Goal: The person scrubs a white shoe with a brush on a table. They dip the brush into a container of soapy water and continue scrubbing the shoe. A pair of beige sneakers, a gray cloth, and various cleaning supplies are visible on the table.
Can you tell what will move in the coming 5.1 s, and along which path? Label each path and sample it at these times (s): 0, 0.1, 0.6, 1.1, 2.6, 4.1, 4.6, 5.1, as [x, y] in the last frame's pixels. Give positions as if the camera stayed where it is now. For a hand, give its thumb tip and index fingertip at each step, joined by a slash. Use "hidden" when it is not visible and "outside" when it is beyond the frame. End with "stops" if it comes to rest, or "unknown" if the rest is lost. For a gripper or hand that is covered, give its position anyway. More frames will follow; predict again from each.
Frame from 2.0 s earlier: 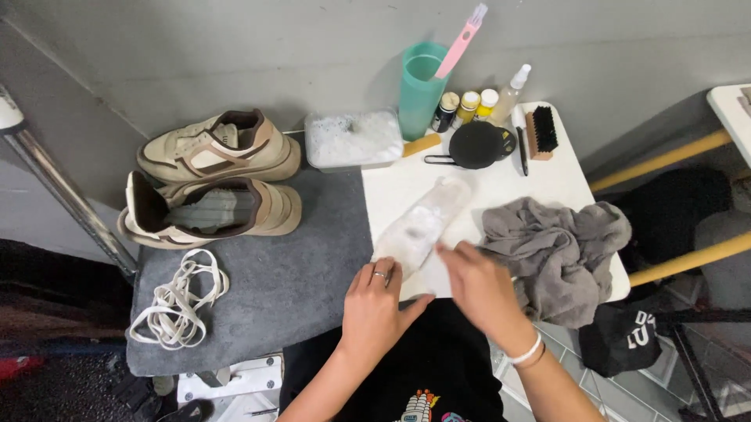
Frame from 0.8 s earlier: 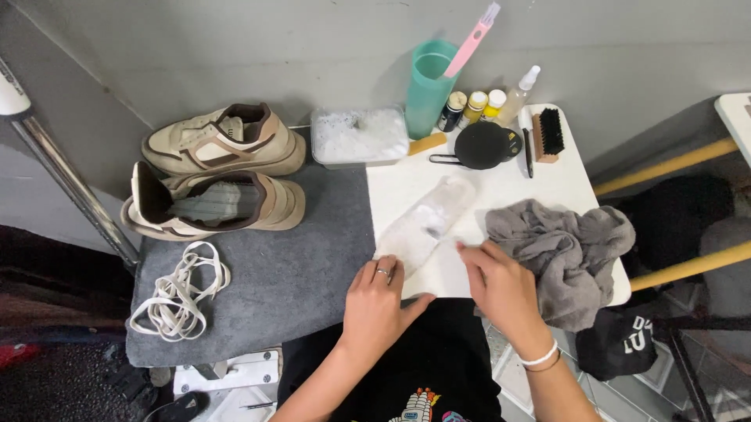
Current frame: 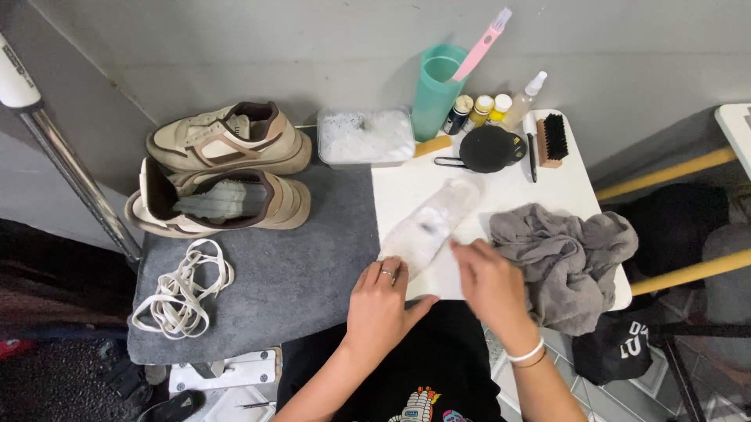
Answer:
small clear-handled scrubbing brush: [445, 238] [430, 253] [421, 258] [425, 246] [437, 235] [423, 250] [432, 233] [433, 235]
left hand: [436, 296]/[404, 268] [434, 296]/[405, 267] [435, 295]/[410, 270] [434, 294]/[408, 267] [439, 294]/[411, 267] [428, 295]/[401, 269] [431, 294]/[400, 265] [416, 273]/[405, 264]
right hand: [461, 262]/[448, 252] [450, 272]/[435, 255] [442, 275]/[427, 259] [447, 270]/[433, 248] [464, 261]/[443, 236] [436, 280]/[433, 281] [438, 259]/[436, 257] [442, 261]/[437, 257]

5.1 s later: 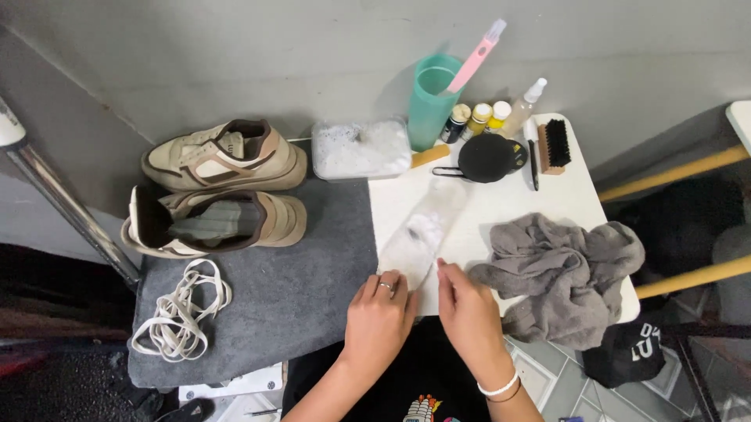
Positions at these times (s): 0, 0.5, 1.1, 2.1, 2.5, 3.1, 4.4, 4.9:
small clear-handled scrubbing brush: [431, 252] [434, 254] [443, 250] [438, 258] [434, 255] [444, 245] stops
right hand: [441, 278]/[436, 274] [445, 280]/[441, 277] [455, 274]/[449, 274] [446, 276]/[447, 287] [443, 277]/[439, 284] [454, 268]/[447, 268] [453, 266]/[446, 265] [446, 266]/[445, 276]

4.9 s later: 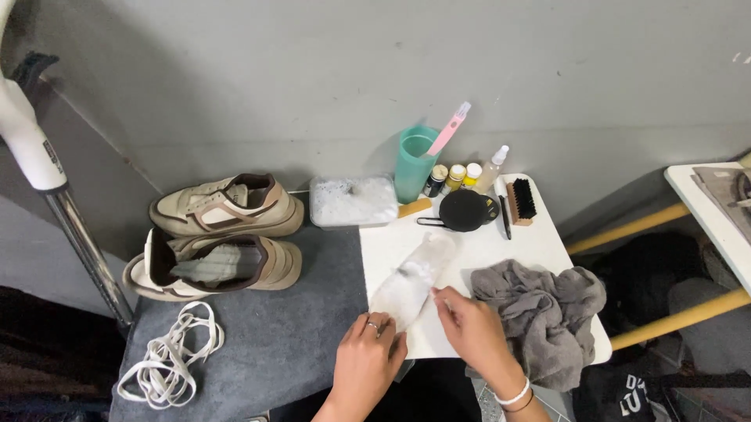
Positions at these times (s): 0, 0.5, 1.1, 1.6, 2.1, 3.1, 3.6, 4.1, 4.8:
small clear-handled scrubbing brush: [426, 286] [420, 291] [422, 289] [416, 295] [418, 294] [415, 297] [427, 285] [426, 290] [426, 281]
right hand: [431, 307]/[430, 317] [430, 308]/[435, 319] [432, 307]/[434, 318] [430, 312]/[424, 308] [433, 314]/[424, 308] [428, 312]/[423, 313] [438, 302]/[434, 300] [437, 308]/[429, 306] [440, 297]/[434, 296]

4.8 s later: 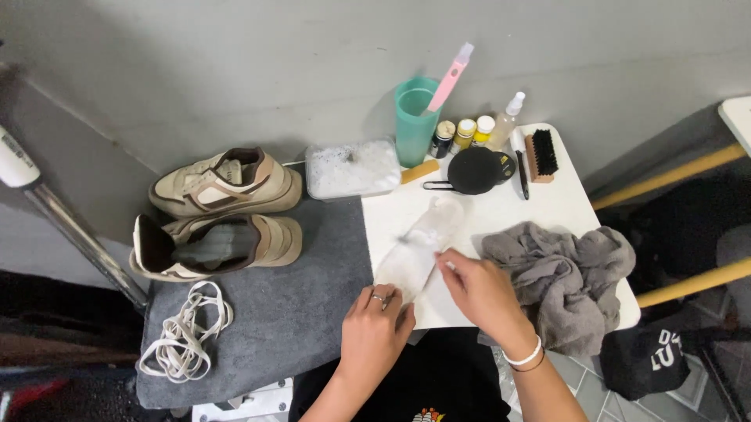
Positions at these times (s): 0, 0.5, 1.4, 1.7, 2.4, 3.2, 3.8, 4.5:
small clear-handled scrubbing brush: [428, 251] [428, 250] [426, 251] [423, 259] [432, 258] [435, 264] [443, 254] [436, 264]
right hand: [443, 268]/[437, 266] [441, 268]/[434, 272] [439, 268]/[434, 268] [430, 274]/[426, 280] [441, 273]/[438, 278] [441, 277]/[444, 290] [452, 269]/[445, 270] [443, 276]/[443, 290]

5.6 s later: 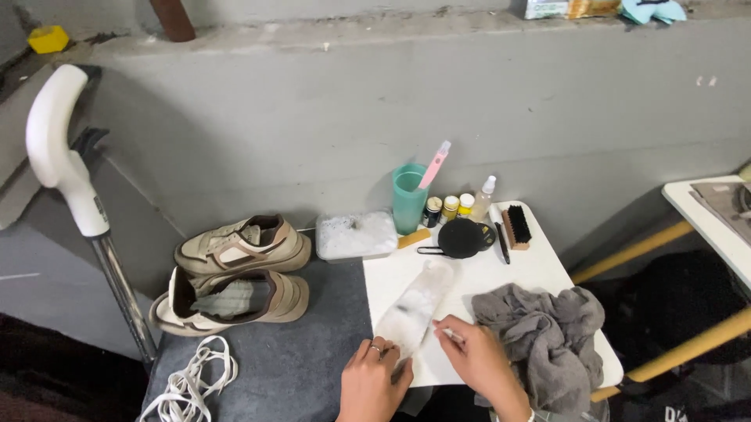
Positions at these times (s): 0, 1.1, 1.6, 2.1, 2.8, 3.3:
small clear-handled scrubbing brush: [427, 321] [440, 312] [431, 321] [434, 313] [436, 312] [429, 320]

